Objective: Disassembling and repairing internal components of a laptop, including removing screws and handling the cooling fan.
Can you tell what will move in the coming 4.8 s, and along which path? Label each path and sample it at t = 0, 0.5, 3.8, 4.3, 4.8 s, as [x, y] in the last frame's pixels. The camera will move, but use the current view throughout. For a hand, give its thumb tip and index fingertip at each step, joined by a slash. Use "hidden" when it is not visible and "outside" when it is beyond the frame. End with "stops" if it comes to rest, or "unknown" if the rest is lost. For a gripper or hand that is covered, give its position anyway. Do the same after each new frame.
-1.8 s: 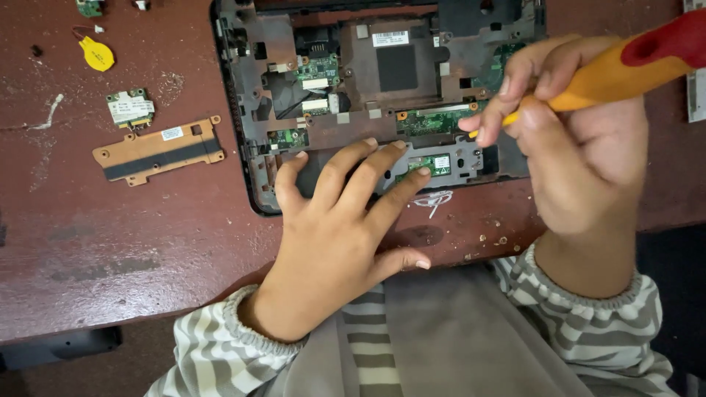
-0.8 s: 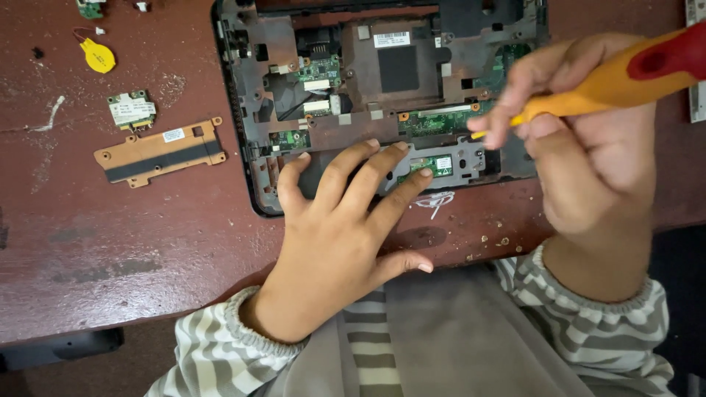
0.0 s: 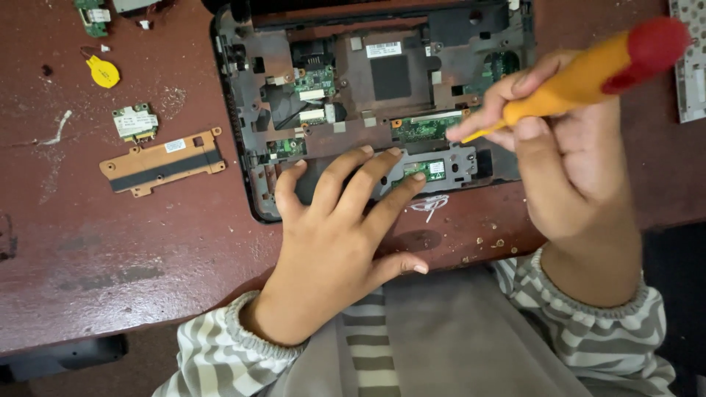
yellow screwdriver with red cap: [560, 90] [540, 94] outside outside [685, 171]
laptop keyboard with silver back: [693, 72] [693, 72] outside outside outside
left hand: [440, 265]/[414, 175] [450, 264]/[430, 179] unknown
right hand: [519, 112]/[523, 96] [507, 122]/[520, 88] outside outside [680, 177]/[686, 136]

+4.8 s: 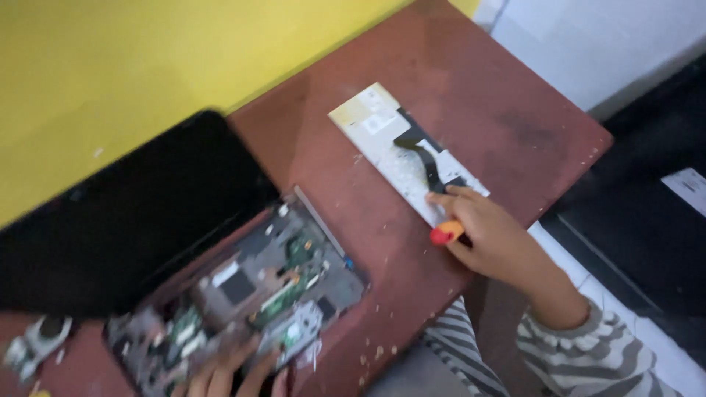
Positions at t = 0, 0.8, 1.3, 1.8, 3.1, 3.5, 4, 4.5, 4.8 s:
yellow screwdriver with red cap: [449, 230] hidden hidden hidden hidden outside outside outside outside
left hand: [276, 372]/[273, 349] outside outside outside outside outside outside outside outside

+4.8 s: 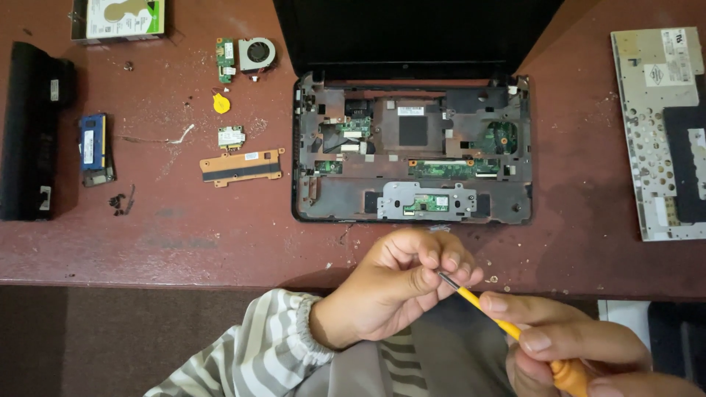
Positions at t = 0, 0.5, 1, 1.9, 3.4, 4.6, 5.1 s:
yellow screwdriver with red cap: [535, 346] [553, 346] [587, 346] [484, 152] [459, 144] [459, 137] [447, 157]
left hand: [435, 275]/[432, 268] [447, 282]/[442, 276] [415, 285]/[432, 238] [363, 204]/[372, 193] [375, 212]/[380, 198] stops
right hand: [550, 377]/[580, 384] [582, 368]/[541, 332] [569, 334]/[589, 324] [438, 169]/[460, 141] [430, 160]/[441, 128] [437, 154]/[448, 122] [424, 166]/[431, 141]

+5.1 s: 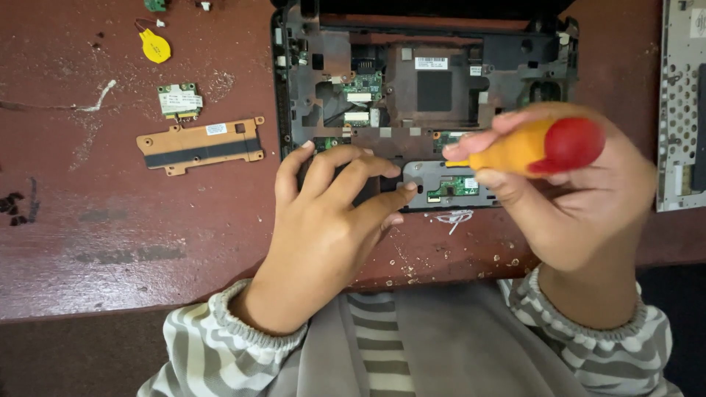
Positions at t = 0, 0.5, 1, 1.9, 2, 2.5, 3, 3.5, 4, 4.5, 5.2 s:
yellow screwdriver with red cap: [518, 152] [561, 112] [535, 134] [545, 113] [537, 129] [561, 126] [549, 127] [566, 141] [569, 110] [563, 119] [547, 136]
right hand: [482, 164]/[494, 128] [476, 131]/[503, 118] [497, 152]/[498, 129] [498, 144]/[510, 93] [480, 146]/[487, 130] [459, 141]/[561, 101] [498, 143]/[502, 145] [467, 141]/[562, 42] [491, 121]/[507, 64] [532, 143]/[530, 83] [446, 153]/[494, 117]

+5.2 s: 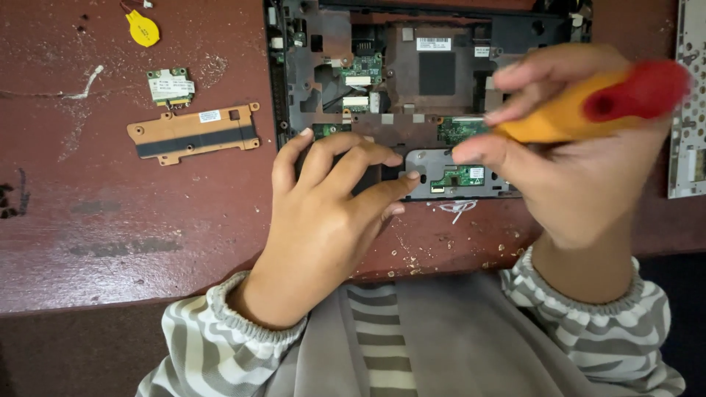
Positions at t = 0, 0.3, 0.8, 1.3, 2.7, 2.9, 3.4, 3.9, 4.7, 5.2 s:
yellow screwdriver with red cap: [557, 118] [565, 102] [536, 104] [542, 121] [551, 91] [554, 93] [553, 110] [550, 91] [540, 126] [560, 99]
right hand: [449, 139]/[500, 100] [465, 117]/[507, 77] [485, 133]/outside [463, 144]/[526, 49] [480, 119]/[547, 52] [513, 118]/[565, 41] [475, 121]/[502, 87] [491, 125]/[495, 96] [453, 139]/[523, 97] [499, 133]/[496, 110]

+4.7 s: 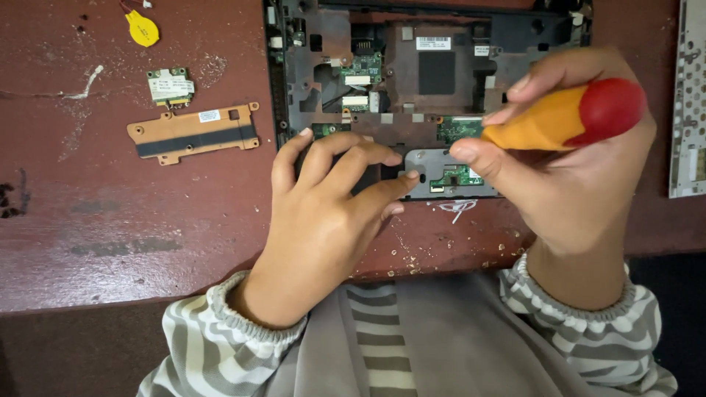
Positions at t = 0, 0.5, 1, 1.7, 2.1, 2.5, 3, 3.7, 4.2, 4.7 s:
yellow screwdriver with red cap: [541, 125] [560, 98] [535, 118] [603, 119] [637, 137] [651, 160] [690, 167] [582, 307] [575, 308] [588, 305]
tiny black screw: hidden hidden hidden hidden hidden hidden hidden [527, 277] [528, 263] [532, 261]
left hand: [395, 197]/[410, 180] [397, 197]/[409, 181] [396, 195]/[409, 180] [399, 206]/[410, 185] [85, 112]/[92, 57] [59, 24]/[63, 25] [44, 19]/[40, 27] [528, 284]/[518, 286] [532, 270]/[529, 277] [531, 267]/[531, 272]
right hand: [453, 139]/[523, 96] [499, 132]/[496, 109] [479, 137]/[504, 113] [578, 133]/[570, 131] [653, 144]/[633, 143] [698, 173]/[677, 156] outside [583, 360]/[610, 352] [579, 359]/[601, 352] [631, 341]/[592, 311]

